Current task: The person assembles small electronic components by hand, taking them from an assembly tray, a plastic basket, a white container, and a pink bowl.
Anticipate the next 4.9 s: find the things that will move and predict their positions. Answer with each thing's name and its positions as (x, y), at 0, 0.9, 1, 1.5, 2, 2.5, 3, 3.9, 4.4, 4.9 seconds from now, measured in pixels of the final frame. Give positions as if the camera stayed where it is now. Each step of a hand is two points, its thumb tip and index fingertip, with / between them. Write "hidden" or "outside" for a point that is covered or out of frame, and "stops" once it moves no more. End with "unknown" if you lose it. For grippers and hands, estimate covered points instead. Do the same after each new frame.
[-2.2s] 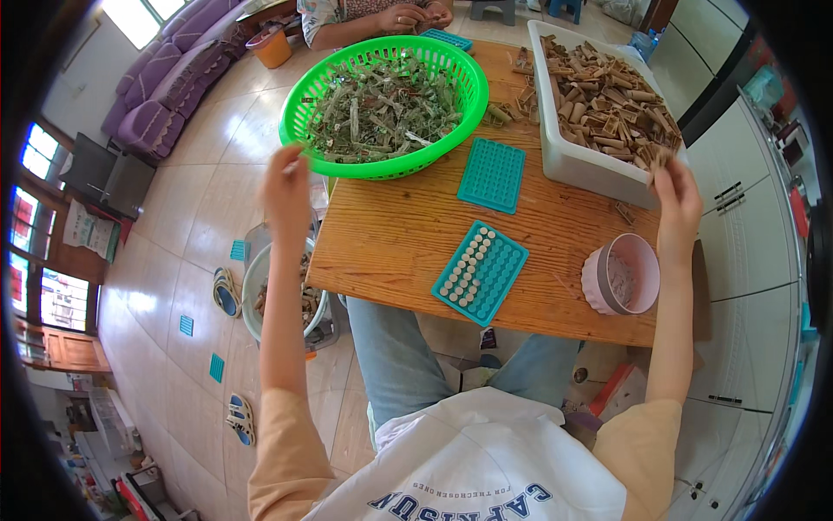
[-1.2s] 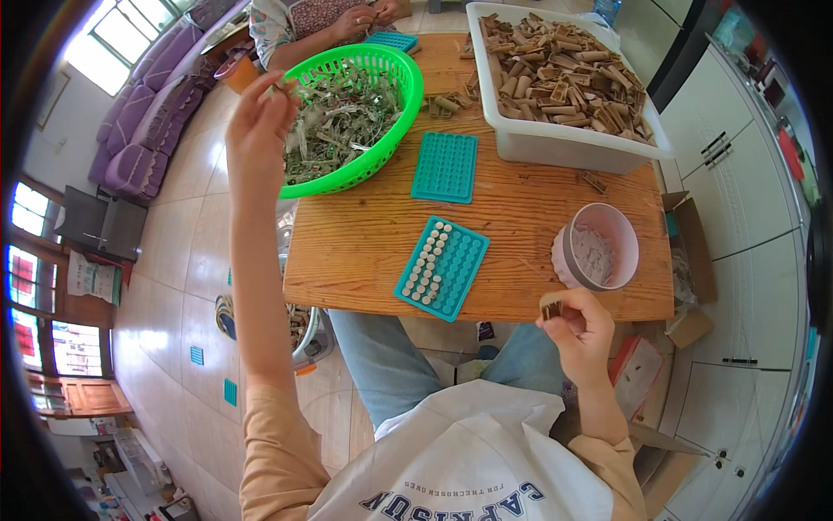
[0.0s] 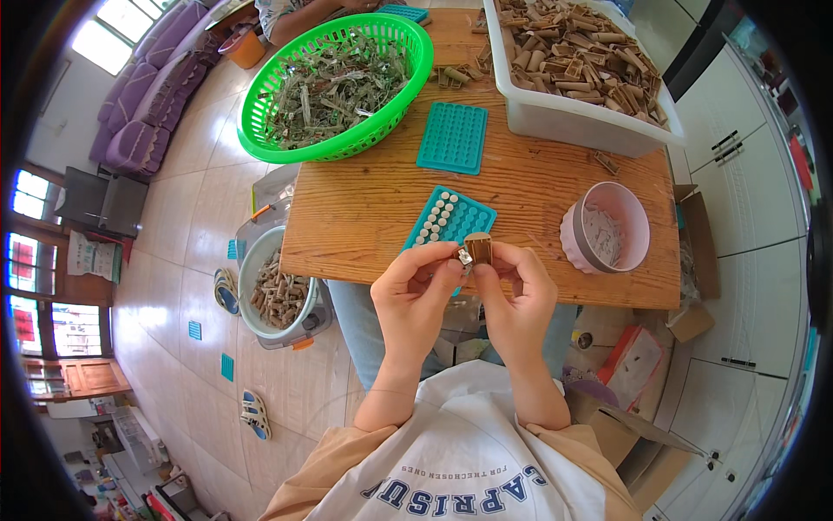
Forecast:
brown plastic half shell: (478, 249) (466, 260) (462, 265) (456, 283) (484, 290) (462, 269) (450, 277) (364, 269) (373, 277) (390, 271)
small metal LED component: (465, 258) (464, 266) (458, 268) (458, 289) (482, 296) (458, 267) (445, 274) (363, 267) (372, 275) (389, 269)
left hand: (455, 264)/(451, 248) (460, 272)/(450, 264) (457, 266)/(454, 246) (464, 300)/(474, 269) (493, 303)/(495, 272) (462, 269)/(451, 244) (432, 273)/(440, 251) (350, 269)/(354, 248) (364, 274)/(363, 250) (380, 267)/(386, 242)
right hand: (479, 266)/(487, 249) (475, 277)/(482, 260) (471, 281)/(477, 265) (469, 292)/(466, 286) (490, 288)/(486, 283) (492, 284)/(494, 286) (478, 290)/(480, 292) (468, 205)/(468, 193) (446, 247)/(447, 242) (443, 250)/(444, 243)

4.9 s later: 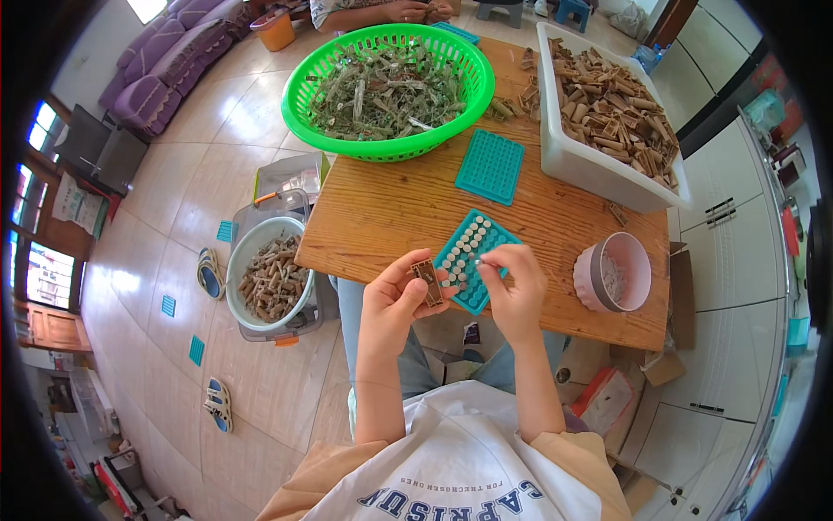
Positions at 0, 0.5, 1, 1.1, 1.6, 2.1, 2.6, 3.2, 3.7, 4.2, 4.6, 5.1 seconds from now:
brown plastic half shell: (428, 281) (452, 296) (430, 282) (423, 281) (420, 278) (434, 285) (449, 291) (443, 295) (412, 296) (415, 290) (441, 299) (463, 309)
silver button cell battery: (478, 263) (456, 301) hidden hidden hidden hidden hidden hidden hidden hidden hidden hidden
silver button cell battery: hidden hidden hidden hidden hidden (464, 266) (459, 282) hidden hidden hidden hidden hidden
silver button cell battery: hidden hidden hidden hidden hidden hidden hidden hidden hidden (469, 279) (446, 297) hidden
left hand: (422, 275)/(426, 252) (455, 305)/(460, 274) (435, 288)/(439, 267) (427, 286)/(431, 266) (423, 281)/(429, 264) (434, 287)/(442, 268) (451, 297)/(459, 274) (447, 300)/(452, 275) (410, 285)/(418, 271) (418, 292)/(421, 269) (451, 308)/(451, 278) (464, 322)/(467, 293)
right hand: (479, 269)/(482, 263) (461, 301)/(466, 295) (485, 274)/(490, 261) (485, 268)/(490, 253) (467, 278)/(472, 256) (469, 271)/(470, 253) (464, 286)/(465, 271) (458, 299)/(455, 292) (470, 283)/(470, 270) (471, 282)/(478, 269) (454, 301)/(461, 292) (472, 311)/(467, 272)

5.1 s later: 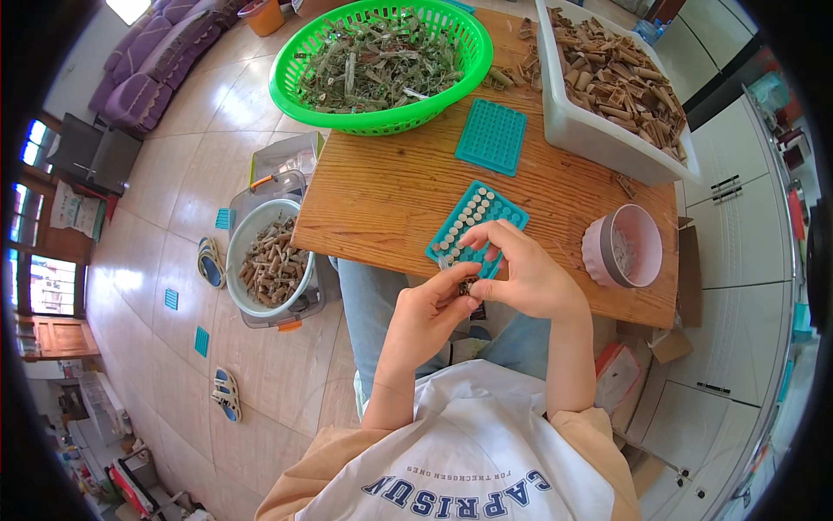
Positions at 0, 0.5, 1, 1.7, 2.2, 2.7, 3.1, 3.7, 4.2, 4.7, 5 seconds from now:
brown plastic half shell: (467, 287) (433, 290) (424, 282) (426, 282) (443, 274) (438, 277) (447, 280) (455, 292) (472, 337) (482, 311) (463, 288)
brown plastic half shell cover: hidden hidden hidden hidden (542, 253) (508, 312) (468, 278) (456, 282) (479, 332) (489, 308) (469, 284)
left hand: (469, 300)/(471, 269) (437, 285)/(445, 266) (417, 270)/(431, 252) (423, 272)/(432, 253) (420, 270)/(434, 241) (418, 279)/(422, 253) (448, 293)/(440, 268) (461, 301)/(465, 260) (436, 333)/(483, 313) (455, 302)/(491, 285) (439, 280)/(471, 256)
right hand: (478, 289)/(470, 247) (634, 140)/(628, 127) (634, 79)/(625, 74) (633, 64)/(636, 61) (568, 233)/(530, 254) (520, 302)/(488, 313) (469, 293)/(470, 269) (454, 302)/(474, 282) (451, 346)/(475, 317) (477, 327)/(498, 299) (510, 297)/(514, 283)

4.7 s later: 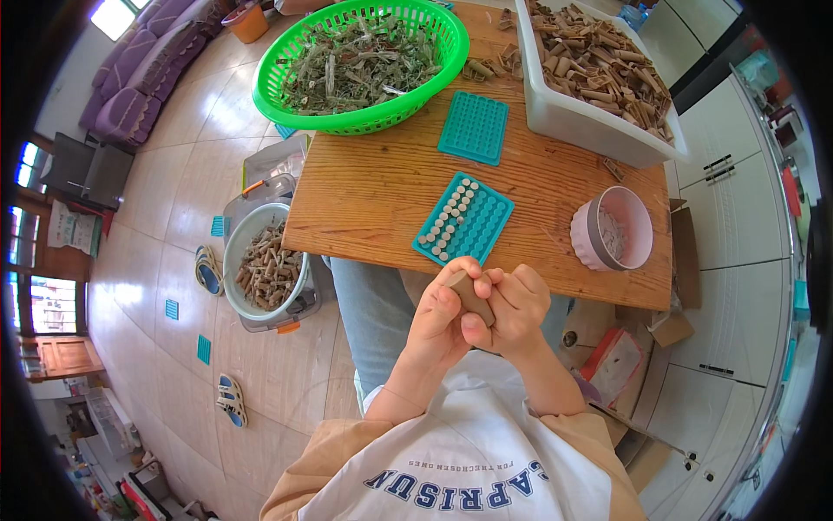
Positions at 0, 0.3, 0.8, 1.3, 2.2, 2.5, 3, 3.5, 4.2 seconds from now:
brown plastic half shell: (467, 300) (447, 277) (508, 324) (468, 303) (424, 278) (415, 281) (427, 287) (437, 293) (441, 291)
brown plastic half shell cover: (474, 296) (453, 273) (511, 322) (473, 301) (428, 276) (421, 280) (432, 286) (442, 293) (447, 292)
small clear plastic piece: hidden hidden hidden (620, 214) (445, 322) hidden hidden hidden hidden
left hand: (438, 291)/(475, 273) (422, 270)/(455, 245) (508, 324)/(526, 318) (468, 286)/(494, 283) (414, 265)/(429, 250) (404, 270)/(419, 252) (410, 271)/(436, 257) (417, 273)/(450, 261) (426, 268)/(458, 261)
right hand: (463, 315)/(484, 287) (495, 284)/(501, 271) (608, 231)/(605, 223) (625, 212)/(625, 206) (454, 310)/(435, 296) (453, 303)/(450, 293) (463, 268)/(464, 262) (451, 280)/(452, 275) (458, 278)/(460, 276)

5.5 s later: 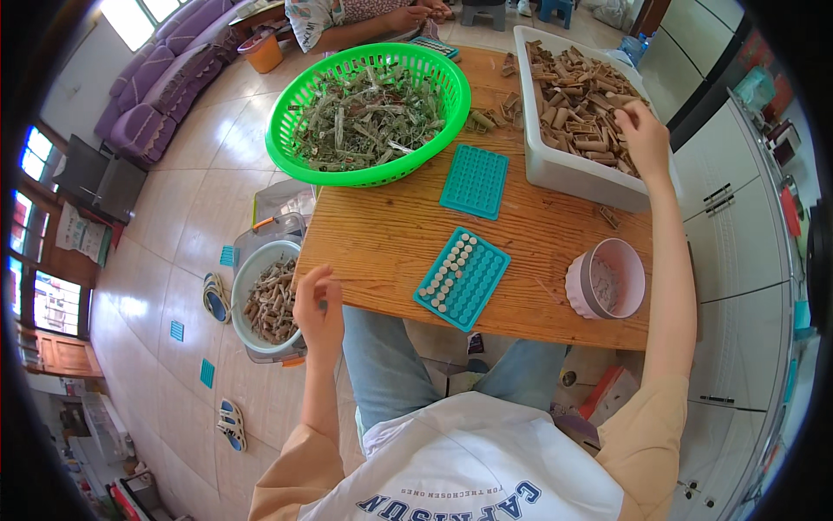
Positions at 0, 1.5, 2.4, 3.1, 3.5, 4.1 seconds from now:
brown plastic half shell: hidden (478, 375) (487, 367) (532, 253) (498, 266) (486, 274)
small metal LED component: hidden hidden outside (512, 267) (482, 278) (476, 282)
left hand: (330, 280)/(322, 266) (354, 59)/(352, 55) outside (510, 273)/(507, 249) (479, 285)/(474, 267) (471, 291)/(462, 281)
right hand: (619, 114)/(623, 117) (477, 393)/(487, 388) (488, 382)/(497, 379) (534, 278)/(544, 268) (498, 290)/(512, 268) (490, 295)/(499, 277)

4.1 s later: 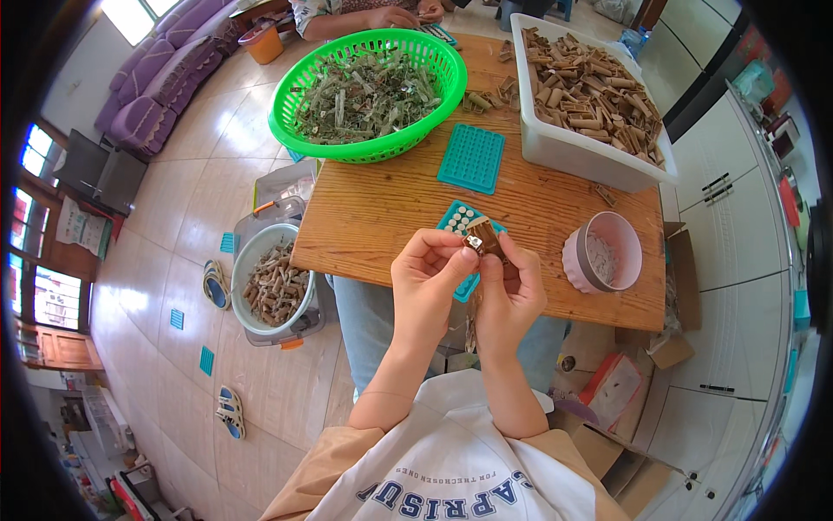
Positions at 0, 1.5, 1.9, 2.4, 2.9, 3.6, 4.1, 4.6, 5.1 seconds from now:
brown plastic half shell: (484, 236) (464, 259) (444, 251) (437, 250) (433, 258) (426, 271) (420, 274) (420, 302) (409, 298)
small metal LED component: (474, 242) (464, 264) (447, 256) (434, 248) (430, 255) (422, 268) (420, 275) (420, 302) (407, 296)
left hand: (469, 250)/(460, 241) (471, 277)/(470, 248) (454, 266)/(451, 239) (431, 251)/(430, 227) (417, 257)/(423, 237) (412, 272)/(417, 249) (424, 282)/(424, 265) (414, 302)/(424, 292) (397, 298)/(404, 280)
right hand: (488, 257)/(497, 239) (474, 261)/(482, 267) (464, 264)/(470, 250) (473, 262)/(478, 259) (465, 269)/(473, 263) (473, 280)/(474, 260) (455, 299)/(432, 286) (442, 329)/(427, 326) (436, 301)/(436, 268)

